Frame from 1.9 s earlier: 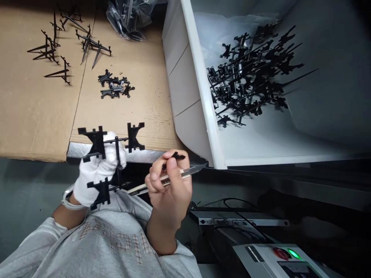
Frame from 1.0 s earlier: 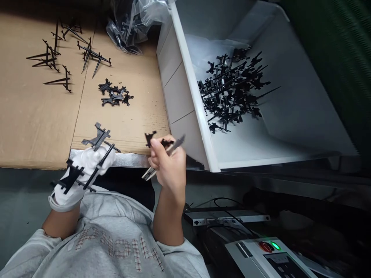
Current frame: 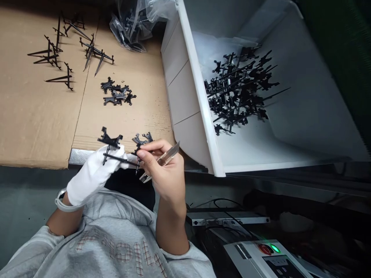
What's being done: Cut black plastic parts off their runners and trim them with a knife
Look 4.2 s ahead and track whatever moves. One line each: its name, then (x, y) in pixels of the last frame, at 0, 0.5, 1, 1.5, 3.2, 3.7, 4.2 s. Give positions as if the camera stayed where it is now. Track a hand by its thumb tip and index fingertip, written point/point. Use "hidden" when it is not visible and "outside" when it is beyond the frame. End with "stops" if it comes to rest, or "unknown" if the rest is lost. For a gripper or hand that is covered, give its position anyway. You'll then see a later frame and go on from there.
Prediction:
metal utility knife: (161, 161) (173, 164) (166, 165) (170, 154) (166, 147) (185, 162) (166, 157)
black plastic runner: (122, 160) (123, 163) (140, 163) (110, 144) hidden (35, 67) (35, 67)
black plastic bracket: (139, 151) (170, 142) (159, 157) (166, 146) hidden hidden hidden
black plastic bracket: (110, 139) (114, 136) (142, 145) (150, 138) (150, 138) (154, 148) (157, 145)
left hand: (123, 152)/(124, 164) (127, 157)/(123, 172) (134, 161)/(140, 177) (98, 139)/(101, 141) unknown
right hand: (131, 146)/(139, 152) (162, 136)/(163, 148) (135, 151)/(143, 152) (152, 139)/(153, 144) (154, 140)/(149, 144) (143, 151)/(154, 144) (165, 162)/(171, 125)

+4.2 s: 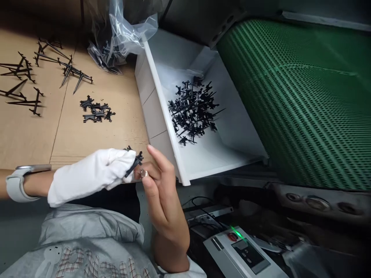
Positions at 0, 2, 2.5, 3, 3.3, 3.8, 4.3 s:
metal utility knife: (143, 174) (142, 178) (152, 172) (154, 171) (151, 172) (149, 165) (147, 164)
black plastic bracket: (134, 164) (134, 174) (141, 166) (140, 163) (139, 159) hidden hidden
left hand: (139, 163)/(126, 177) (133, 159)/(124, 179) (134, 158)/(125, 176) (128, 165)/(117, 173) (126, 156)/(119, 174) (133, 155)/(112, 162) (124, 156)/(106, 167)
right hand: (142, 178)/(145, 146) (135, 186)/(147, 167) (132, 169)/(131, 159) (144, 156)/(145, 168) (142, 155)/(145, 169) (145, 170)/(150, 148) (145, 165)/(142, 150)

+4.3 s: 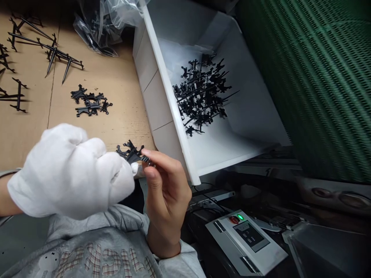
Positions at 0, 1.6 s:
metal utility knife: (148, 165) (140, 168)
left hand: (120, 158)/(102, 169) (125, 150)/(102, 165)
right hand: (146, 165)/(141, 150) (135, 171)/(133, 155)

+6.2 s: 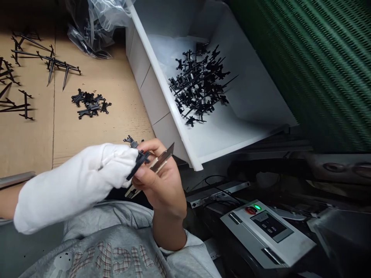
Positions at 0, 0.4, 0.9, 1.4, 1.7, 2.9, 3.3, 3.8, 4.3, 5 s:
metal utility knife: (152, 170) (154, 169) (142, 149) (148, 149) (152, 152) (146, 172) (145, 175) (146, 177) (151, 176) hidden
black plastic bracket: (141, 146) (141, 146) (135, 146) (137, 143) (135, 137) (138, 160) (140, 160) (139, 163) (140, 168) (144, 161)
black plastic bracket: (138, 164) (107, 122) (91, 100) stops
right hand: (122, 170)/(130, 153) (151, 154)/(141, 145) (130, 150)/(131, 144) (132, 147)/(133, 139) (147, 149)/(137, 132) (127, 175)/(151, 154) (127, 181)/(155, 155) (131, 182)/(152, 161) (133, 183)/(158, 163) (151, 186)/(161, 162)

